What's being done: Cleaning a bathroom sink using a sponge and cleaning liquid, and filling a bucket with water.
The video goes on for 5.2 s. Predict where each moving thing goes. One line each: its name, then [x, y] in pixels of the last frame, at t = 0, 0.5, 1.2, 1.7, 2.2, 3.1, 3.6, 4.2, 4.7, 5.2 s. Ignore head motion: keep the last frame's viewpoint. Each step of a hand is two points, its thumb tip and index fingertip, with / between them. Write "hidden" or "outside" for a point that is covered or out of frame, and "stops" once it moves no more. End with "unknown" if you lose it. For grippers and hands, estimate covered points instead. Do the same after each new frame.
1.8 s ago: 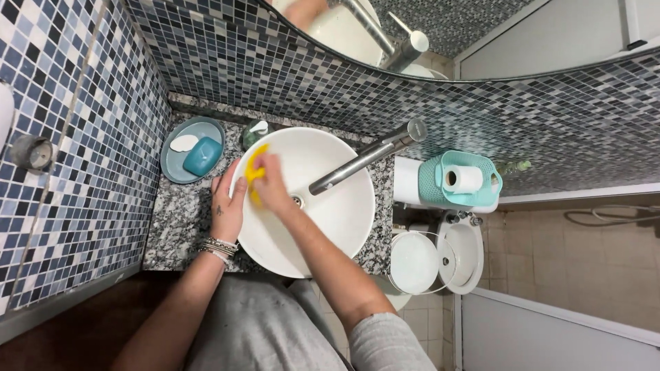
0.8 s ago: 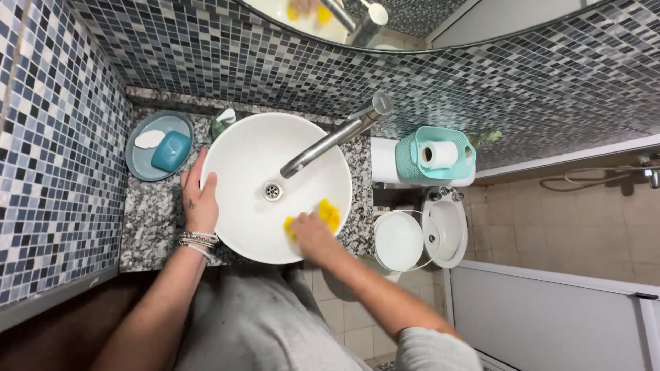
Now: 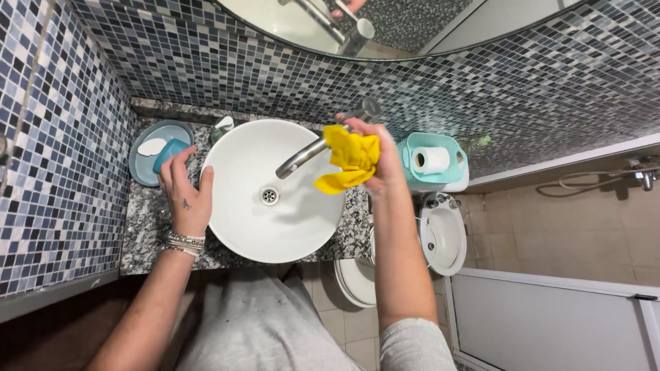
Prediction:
yellow cleaning cloth: [349, 159] [329, 190] [247, 151] [270, 185] [276, 185] [256, 196] [268, 218] [400, 252] [375, 246] [377, 262]
left hand: [209, 168]/[196, 150] [276, 181]/[286, 178] [237, 141]/[246, 129] [250, 181]/[252, 174] [256, 161]/[274, 163] [250, 154]/[259, 168] [259, 179]/[264, 196] [382, 236]/[379, 225] [347, 231]/[346, 229] [347, 240]/[346, 238]
right hand: [362, 123]/[339, 113] [350, 158]/[337, 157] [245, 176]/[249, 165] [276, 176]/[275, 164] [299, 156]/[288, 157] [243, 202]/[252, 204] [259, 231]/[266, 217] [410, 254]/[407, 254] [372, 247]/[376, 242] [386, 263]/[379, 254]

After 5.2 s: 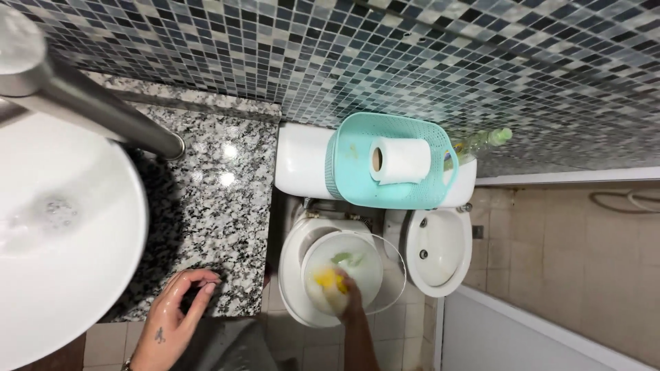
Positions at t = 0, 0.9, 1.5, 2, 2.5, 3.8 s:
yellow cleaning cloth: [330, 280] [352, 277] [129, 159] outside [59, 81] [17, 220]
left hand: [209, 287]/[216, 279] [167, 334]/[180, 316] outside outside outside outside
right hand: [340, 285]/[337, 268] [356, 263]/[361, 269] [122, 159]/[152, 137] outside [60, 105]/[37, 88] [31, 231]/[29, 202]

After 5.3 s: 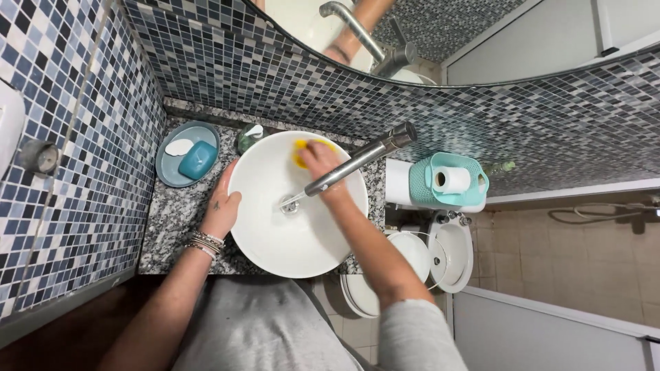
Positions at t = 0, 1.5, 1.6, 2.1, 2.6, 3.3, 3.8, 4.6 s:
yellow cleaning cloth: [303, 153] [308, 213] [300, 231] [312, 235] [359, 150] [335, 164] [339, 205] [397, 147]
left hand: [235, 197]/[237, 161] [235, 191]/[232, 164] [236, 191]/[232, 164] [236, 190]/[233, 163] [236, 189]/[232, 164] [236, 189]/[231, 163] [238, 178]/[222, 157] [338, 172]/[337, 161]
right hand: [303, 162]/[303, 158] [312, 213]/[315, 207] [297, 233]/[303, 220] [313, 243]/[313, 231] [350, 161]/[353, 144] [328, 164]/[331, 159] [334, 208]/[331, 201] [430, 149]/[407, 136]

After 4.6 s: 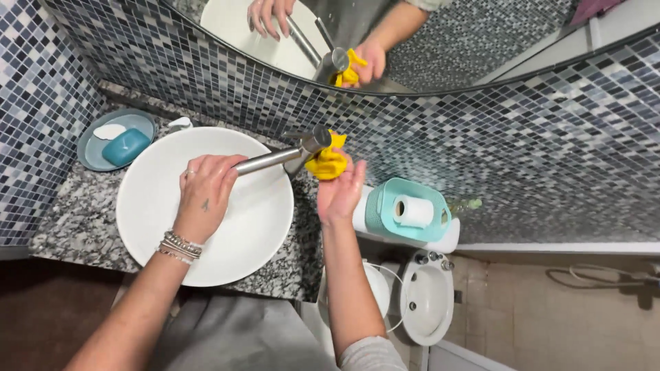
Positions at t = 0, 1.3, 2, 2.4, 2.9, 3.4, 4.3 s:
yellow cleaning cloth: [328, 159] [342, 142] [269, 208] [195, 206] [225, 199] [230, 205] [212, 198]
left hand: [237, 170]/[246, 160] [235, 177]/[242, 166] [194, 174]/[195, 155] [164, 194]/[162, 180] [206, 203]/[219, 173] [203, 202]/[210, 199] [184, 169]/[188, 176]
right hand: [362, 166]/[339, 149] [329, 141]/[324, 125] [269, 199]/[278, 191] [188, 209]/[194, 189] [236, 194]/[234, 182] [267, 198]/[266, 185] [244, 198]/[259, 201]

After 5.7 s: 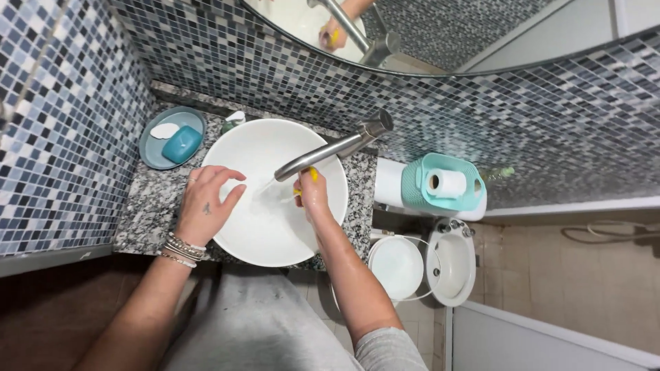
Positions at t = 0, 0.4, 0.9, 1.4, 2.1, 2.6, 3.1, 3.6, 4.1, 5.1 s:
yellow cleaning cloth: [309, 178] [333, 212] [353, 155] [345, 189] [366, 159] [359, 290] [354, 215] [322, 252] [360, 165] [260, 265]
left hand: [243, 187]/[242, 180] [238, 186]/[239, 178] [231, 198]/[229, 192] [230, 199]/[228, 202] [242, 207]/[241, 210] [242, 210]/[242, 212] [236, 219]/[234, 219] [234, 220]/[231, 220] [214, 217]/[209, 213] [166, 169]/[154, 157]
right hand: [302, 168]/[298, 176] [350, 199]/[337, 191] [356, 164]/[358, 152] [331, 200]/[323, 191] [366, 173]/[356, 156] [368, 281]/[356, 278] [350, 234]/[342, 223] [319, 278]/[312, 269] [352, 174]/[352, 166] [274, 271]/[267, 261]

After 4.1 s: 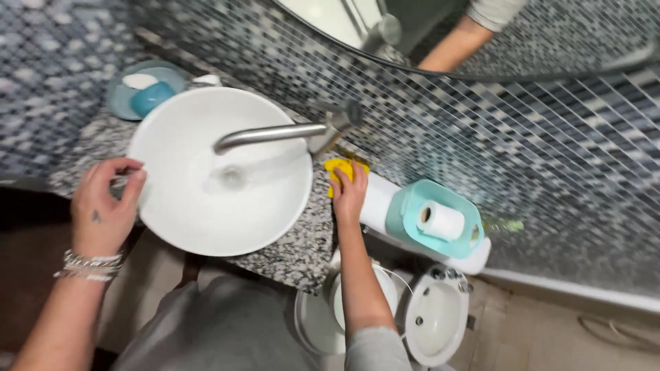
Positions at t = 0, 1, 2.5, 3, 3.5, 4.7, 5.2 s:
yellow cleaning cloth: [343, 172] [205, 250] [91, 176] [167, 125] [290, 255] [287, 232] [134, 228]
blue soap dish with soaps: [146, 90] [153, 94] [44, 221] [49, 193] [125, 133] [123, 95] [114, 92]
left hand: [138, 175]/[136, 169] [134, 121]/[128, 107] [3, 249]/[10, 236] [19, 228]/[16, 230] [103, 163]/[105, 162] [145, 132]/[155, 132] [143, 129]/[148, 150]
right hand: [333, 180]/[335, 171] [218, 261]/[214, 248] [97, 178]/[92, 174] [164, 148]/[159, 131] [264, 252]/[267, 239] [284, 231]/[305, 226] [158, 238]/[151, 225]

